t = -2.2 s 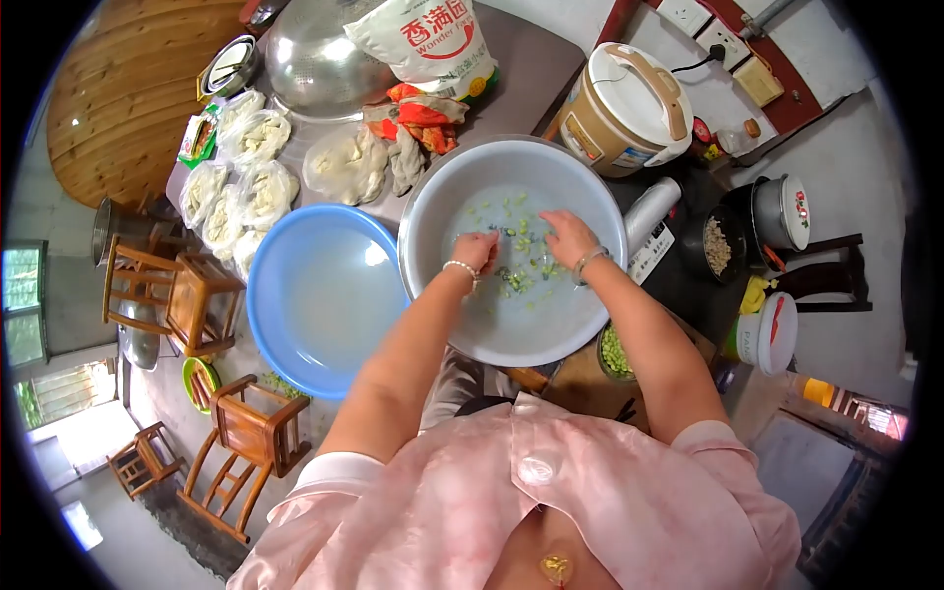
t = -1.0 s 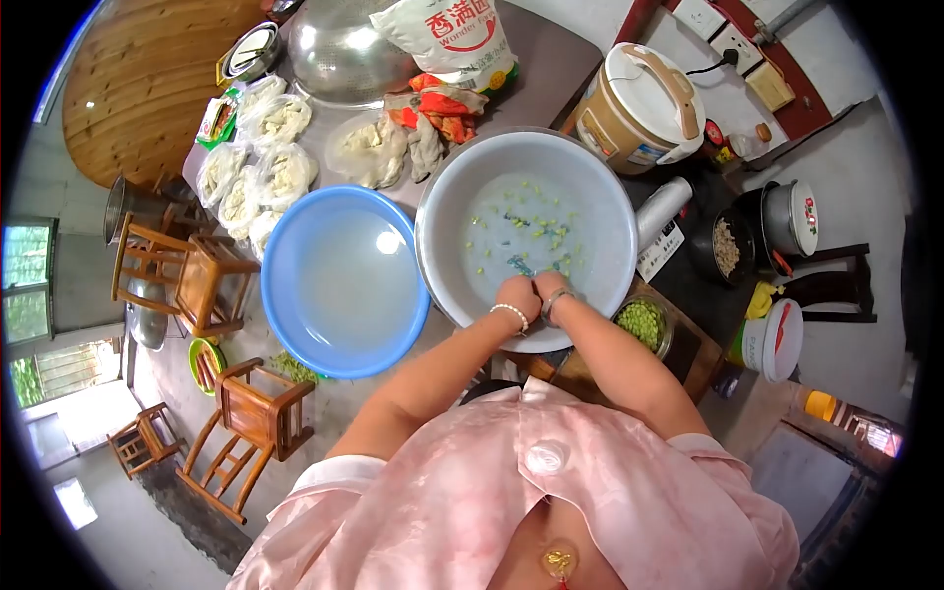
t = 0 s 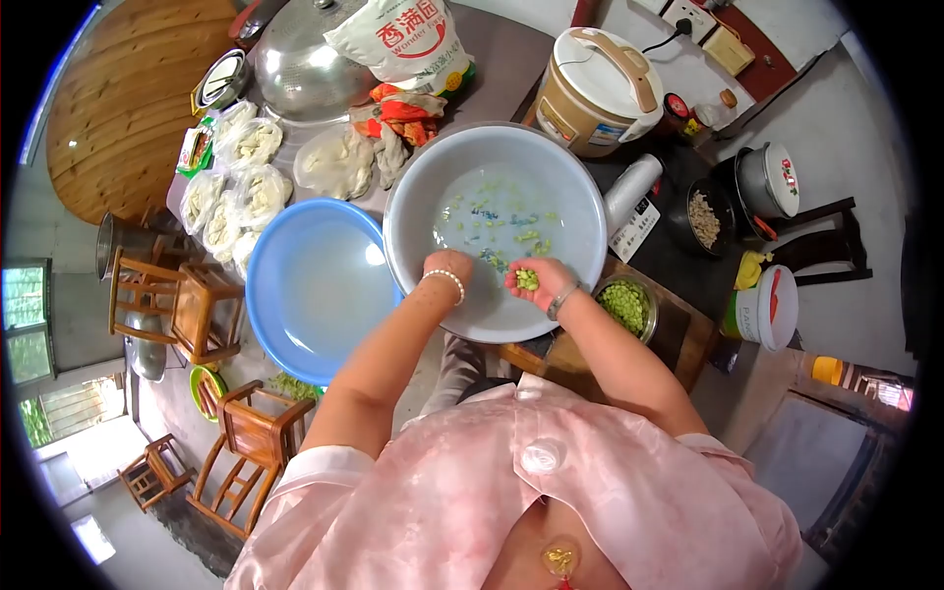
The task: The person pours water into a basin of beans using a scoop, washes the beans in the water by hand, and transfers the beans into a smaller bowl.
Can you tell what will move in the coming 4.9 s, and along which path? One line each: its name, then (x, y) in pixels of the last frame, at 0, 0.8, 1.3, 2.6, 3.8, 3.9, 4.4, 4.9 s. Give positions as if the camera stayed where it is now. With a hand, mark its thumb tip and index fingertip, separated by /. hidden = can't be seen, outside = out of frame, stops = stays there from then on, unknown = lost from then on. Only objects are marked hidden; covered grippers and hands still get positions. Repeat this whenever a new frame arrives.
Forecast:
handful of green beans: hidden hidden hidden (505, 223) (570, 284) (611, 291) hidden hidden
left hand: (458, 274)/(457, 270) (506, 283)/(506, 273) (476, 248)/(483, 233) (504, 226)/(503, 215) (466, 274)/(467, 265) (473, 279)/(472, 271) (519, 296)/(508, 292) (502, 294)/(502, 293)
right hand: (519, 259)/(513, 266) (642, 306)/(634, 300) (554, 244)/(550, 236) (506, 201)/(503, 210) (560, 267)/(553, 265) (601, 275)/(593, 272) (647, 289)/(640, 279) (552, 230)/(548, 213)

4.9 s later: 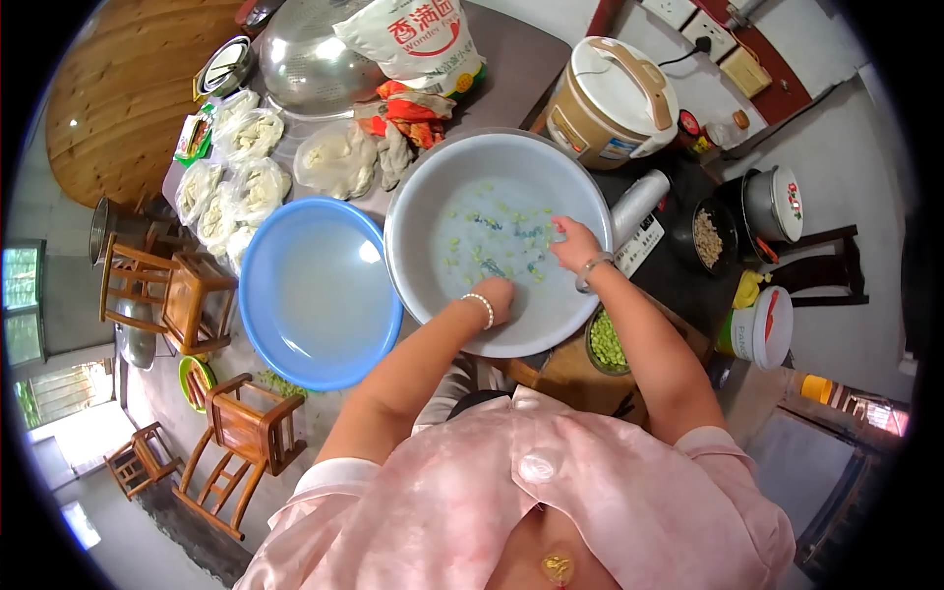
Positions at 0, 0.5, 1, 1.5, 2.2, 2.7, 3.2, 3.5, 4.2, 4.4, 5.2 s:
handful of green beans: hidden hidden (498, 265) (501, 280) (480, 285) (468, 287) (461, 284) (460, 283) (478, 289) (458, 294) (453, 292)
left hand: (502, 306)/(502, 304) (458, 227)/(459, 216) (483, 276)/(488, 265) (508, 285)/(501, 293) (480, 257)/(485, 271) (462, 261)/(468, 271) (459, 258)/(465, 269) (456, 258)/(464, 267) (470, 261)/(486, 266) (454, 265)/(464, 278) (451, 266)/(461, 280)
right hand: (557, 244)/(554, 226) (522, 217)/(518, 205) (511, 270)/(502, 260) (506, 287)/(506, 289) (538, 247)/(532, 234) (522, 257)/(530, 250) (496, 311)/(500, 308) (496, 323)/(494, 320) (485, 261)/(479, 261) (531, 210)/(533, 209) (459, 289)/(464, 291)

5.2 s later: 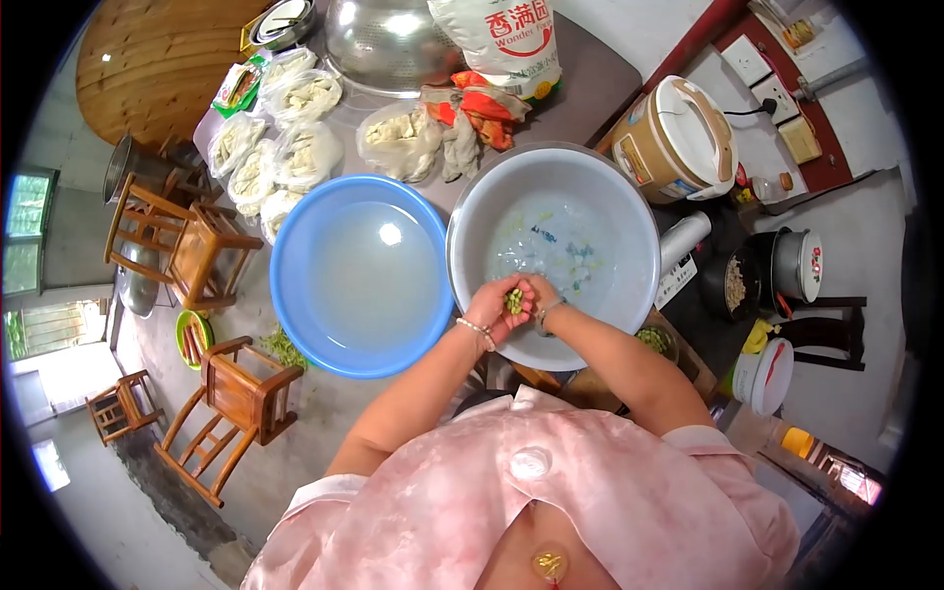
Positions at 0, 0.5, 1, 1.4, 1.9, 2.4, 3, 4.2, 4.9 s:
handful of green beans: (513, 301) (513, 297) (535, 303) (517, 309) (514, 311) (513, 316) (519, 304) (513, 316) (516, 319)
left hand: (514, 275)/(524, 290) (515, 271)/(523, 283) (530, 271)/(548, 282) (523, 274)/(526, 295) (525, 278)/(521, 301) (527, 286)/(524, 309) (518, 274)/(526, 287) (527, 281)/(520, 307) (530, 281)/(524, 306)
right hand: (508, 295)/(511, 298) (544, 339)/(541, 332) (551, 302)/(542, 289) (603, 258)/(605, 250) (538, 208)/(544, 209) (497, 295)/(495, 298) (567, 292)/(563, 289) (517, 320)/(516, 316) (578, 308)/(576, 308)

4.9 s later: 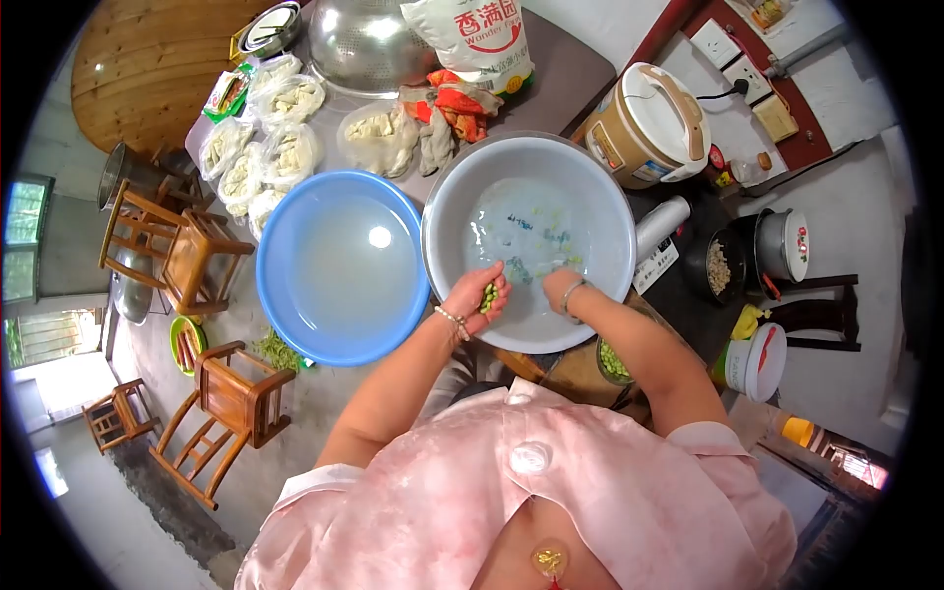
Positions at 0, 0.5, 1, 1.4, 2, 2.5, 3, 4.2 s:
handful of green beans: (488, 298) (501, 295) (482, 294) (484, 294) (485, 294) (490, 293) (515, 304) (480, 298)
left hand: (501, 261)/(496, 285) (501, 258)/(509, 273) (492, 258)/(488, 283) (497, 260)/(492, 284) (496, 259)/(496, 280) (497, 261)/(500, 277) (524, 266)/(537, 268) (494, 263)/(489, 290)
right hand: (556, 293)/(555, 294) (513, 298)/(503, 280) (540, 210)/(542, 198) (521, 276)/(522, 273) (494, 312)/(499, 306) (541, 292)/(536, 292) (518, 285)/(517, 278) (477, 283)/(479, 295)

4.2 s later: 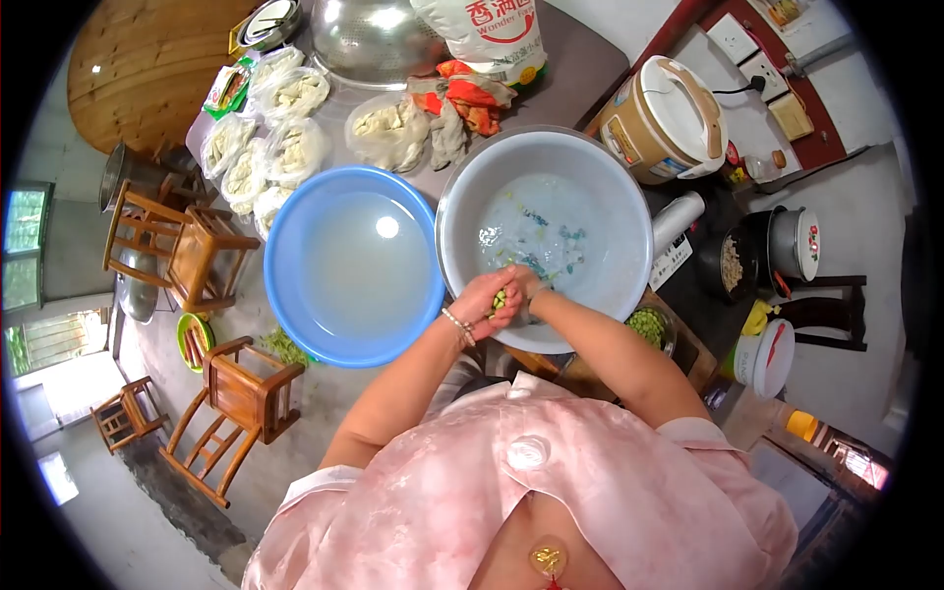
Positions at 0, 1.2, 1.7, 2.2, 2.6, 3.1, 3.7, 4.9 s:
handful of green beans: (499, 301) (510, 302) (494, 304) (494, 304) (496, 304) (497, 297) (532, 281) (507, 296)
left hand: (513, 265)/(508, 293) (517, 261)/(517, 289) (507, 269)/(501, 294) (508, 268)/(505, 295) (505, 266)/(504, 292) (502, 260)/(505, 280) (530, 252)/(540, 258) (513, 263)/(515, 285)
right hand: (492, 281)/(494, 293) (573, 220)/(569, 207) (504, 205)/(509, 201) (490, 288)/(493, 284) (507, 304)/(505, 302) (528, 292)/(519, 298) (568, 257)/(555, 243) (556, 256)/(554, 253)

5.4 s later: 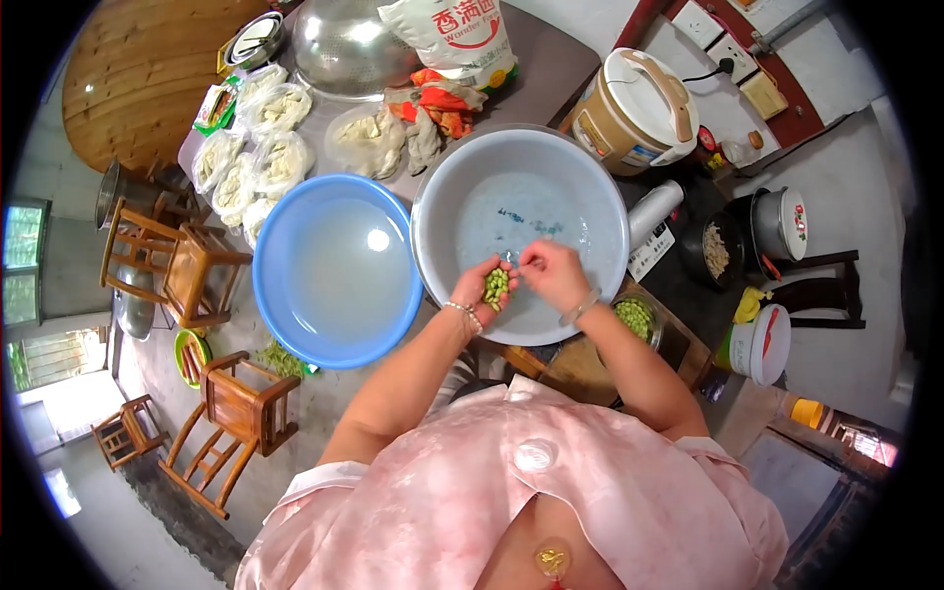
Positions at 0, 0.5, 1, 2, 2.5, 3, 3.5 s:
handful of green beans: (496, 286) (507, 300) (464, 269) (499, 277) (481, 285) (485, 296) (501, 286)
left hand: (494, 256)/(504, 268) (513, 263)/(521, 275) (465, 235)/(468, 251) (500, 247)/(511, 260) (483, 251)/(489, 269) (495, 264)/(497, 281) (501, 259)/(514, 265)
right hand: (526, 266)/(523, 263) (523, 299)/(518, 294) (571, 236)/(567, 217) (525, 258)/(518, 261) (568, 246)/(561, 243) (553, 272)/(552, 273) (521, 262)/(519, 272)

